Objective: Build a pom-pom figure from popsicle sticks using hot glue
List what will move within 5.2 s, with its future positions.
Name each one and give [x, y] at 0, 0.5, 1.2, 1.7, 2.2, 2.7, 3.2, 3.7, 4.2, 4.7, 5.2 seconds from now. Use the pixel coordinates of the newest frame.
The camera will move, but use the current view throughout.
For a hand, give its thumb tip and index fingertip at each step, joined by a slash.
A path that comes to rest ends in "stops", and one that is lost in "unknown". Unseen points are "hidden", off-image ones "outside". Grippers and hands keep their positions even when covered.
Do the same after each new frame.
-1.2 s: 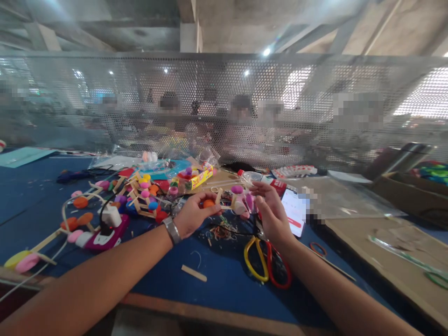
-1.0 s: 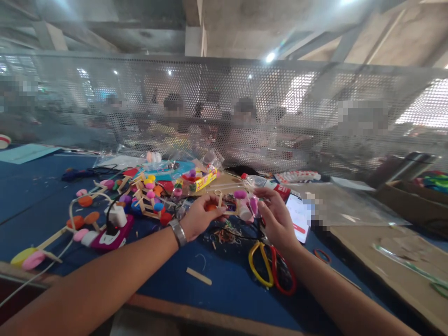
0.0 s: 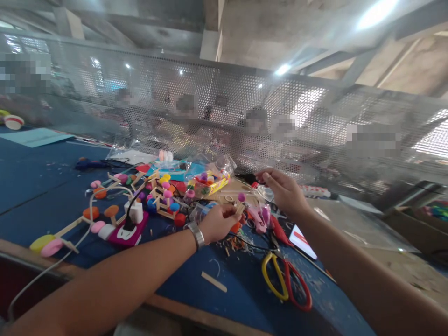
popsicle stick figure with orange and pink balls: [239, 212] [240, 218] [248, 220] [250, 223] [251, 227] [263, 238] stops
small plastic bag of magenta clay: [266, 216] [266, 216] [268, 214] [268, 213] [262, 221] [256, 223] [253, 220] [247, 222] [247, 221] [248, 216] [256, 217]
left hand: [247, 214]/[244, 222] [242, 220]/[239, 226] [246, 225]/[244, 229] [242, 229]/[241, 232] [240, 228]/[245, 225] [253, 216]/[247, 211] [252, 230]/[252, 219] [256, 229]/[247, 221] [258, 226]/[247, 226] [254, 221]/[245, 225] [258, 225]/[255, 228]
right hand: [261, 173]/[254, 178] [266, 200]/[253, 196] [271, 210]/[263, 208] [275, 206]/[276, 195] [271, 214]/[271, 203] [267, 216]/[269, 209] [269, 219]/[270, 220] [262, 222]/[264, 225] [266, 227]/[264, 235] [257, 231]/[264, 222] [266, 220]/[267, 225]

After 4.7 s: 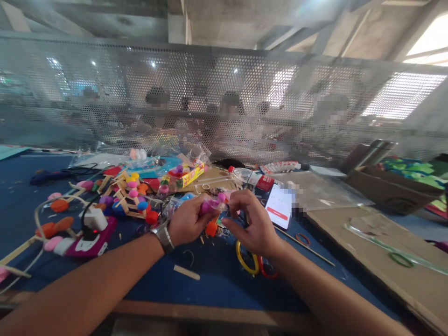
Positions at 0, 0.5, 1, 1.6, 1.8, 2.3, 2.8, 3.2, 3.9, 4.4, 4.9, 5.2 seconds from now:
small plastic bag of magenta clay: [212, 205] [220, 204] [225, 205] [223, 210] [224, 205] [224, 210] [225, 213] [225, 204] [226, 207] [219, 204] [226, 208] [223, 212]
left hand: [219, 209]/[213, 214] [221, 213]/[222, 216] [221, 210]/[209, 223] [221, 215]/[212, 226] [216, 204]/[205, 219] [219, 213]/[211, 225] [221, 218]/[223, 225] [219, 212]/[213, 220] [213, 216]/[208, 218] [218, 214]/[213, 208] [222, 209]/[216, 214] [226, 216]/[213, 218]
right hand: [222, 218]/[226, 208] [227, 206]/[231, 210] [222, 213]/[224, 225] [220, 221]/[222, 230] [224, 215]/[223, 224] [219, 222]/[215, 226] [217, 225]/[213, 227] [219, 222]/[226, 224] [222, 212]/[218, 204] [227, 205]/[223, 202] [221, 218]/[217, 204] [219, 217]/[216, 210]

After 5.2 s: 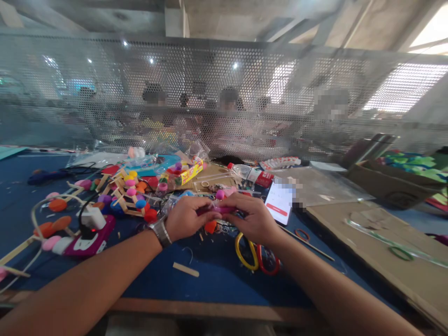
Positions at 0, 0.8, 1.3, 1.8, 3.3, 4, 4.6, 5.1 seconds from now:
small plastic bag of magenta clay: [221, 209] [219, 212] [204, 198] [215, 202] [221, 196] [216, 201] stops
small lump of magenta clay: hidden hidden [273, 182] [241, 207] [245, 203] [242, 204] [239, 210] [244, 204]
left hand: [225, 213]/[211, 215] [226, 218]/[215, 222] [216, 198]/[213, 205] [219, 204]/[222, 202] [213, 197]/[214, 196] [210, 197]/[212, 198] [210, 197]/[212, 202] [209, 194]/[209, 195]
right hand: [218, 214]/[214, 207] [218, 214]/[214, 210] [275, 172]/[275, 182] [223, 206]/[217, 198] [224, 201]/[232, 208] [222, 208]/[220, 193] [219, 214]/[214, 205] [222, 208]/[223, 194]

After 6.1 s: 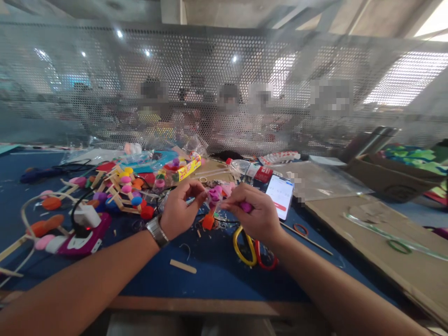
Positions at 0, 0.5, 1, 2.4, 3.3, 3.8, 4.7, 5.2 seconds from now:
small plastic bag of magenta clay: [214, 197] [212, 199] [208, 201] [195, 198] [194, 201] [194, 203] [191, 189] [194, 193]
small lump of magenta clay: [246, 206] [243, 211] [241, 212] [241, 187] [235, 192] [244, 191] [249, 196] [242, 203]
left hand: [208, 193]/[205, 193] [225, 214]/[214, 187] [222, 213]/[213, 191] [192, 197]/[196, 176] [192, 191]/[195, 179] [197, 211]/[199, 196] [193, 184]/[196, 179] [214, 197]/[201, 178]
right hand: [221, 202]/[224, 208] [218, 210]/[220, 211] [220, 214]/[211, 201] [231, 188]/[227, 178] [234, 185]/[231, 189] [227, 188]/[235, 189] [231, 188]/[229, 189] [226, 200]/[219, 197]

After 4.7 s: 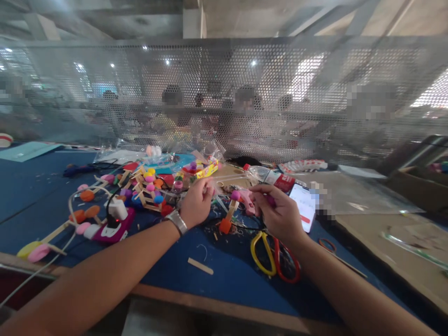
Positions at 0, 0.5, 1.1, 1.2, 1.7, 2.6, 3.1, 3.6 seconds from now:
small plastic bag of magenta clay: [209, 190] [213, 194] [222, 203] [220, 201] [209, 189] [226, 202] [218, 196] [203, 189]
small lump of magenta clay: [270, 201] [263, 207] [265, 201] [266, 200] [267, 196] [265, 204] [264, 209] [256, 196]
left hand: [211, 185]/[215, 181] [233, 200]/[220, 180] [231, 213]/[237, 192] [228, 209]/[234, 189] [222, 191]/[213, 173] [242, 216]/[238, 193] [230, 199]/[229, 180] [205, 176]/[207, 186]
right hand: [252, 191]/[249, 192] [246, 204]/[239, 200] [253, 204]/[235, 201] [258, 200]/[241, 196] [270, 178]/[260, 176] [242, 205]/[236, 201] [243, 203]/[236, 199] [248, 198]/[243, 192]

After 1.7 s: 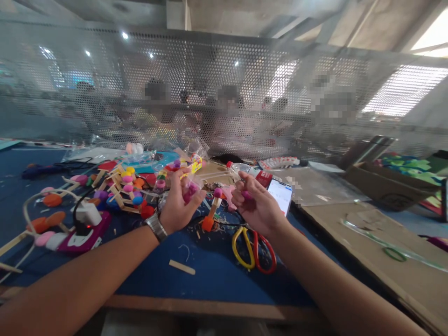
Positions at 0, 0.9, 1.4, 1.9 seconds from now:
small plastic bag of magenta clay: [190, 189] [207, 202] [200, 195] [185, 190]
small lump of magenta clay: [246, 194] [244, 202] [243, 207] [236, 194]
left hand: [203, 191]/[194, 172] [222, 215]/[219, 192] [211, 199]/[210, 180] [187, 176]/[189, 186]
right hand: [248, 176]/[239, 174] [222, 205]/[217, 200] [223, 202]/[217, 198] [228, 196]/[223, 191]

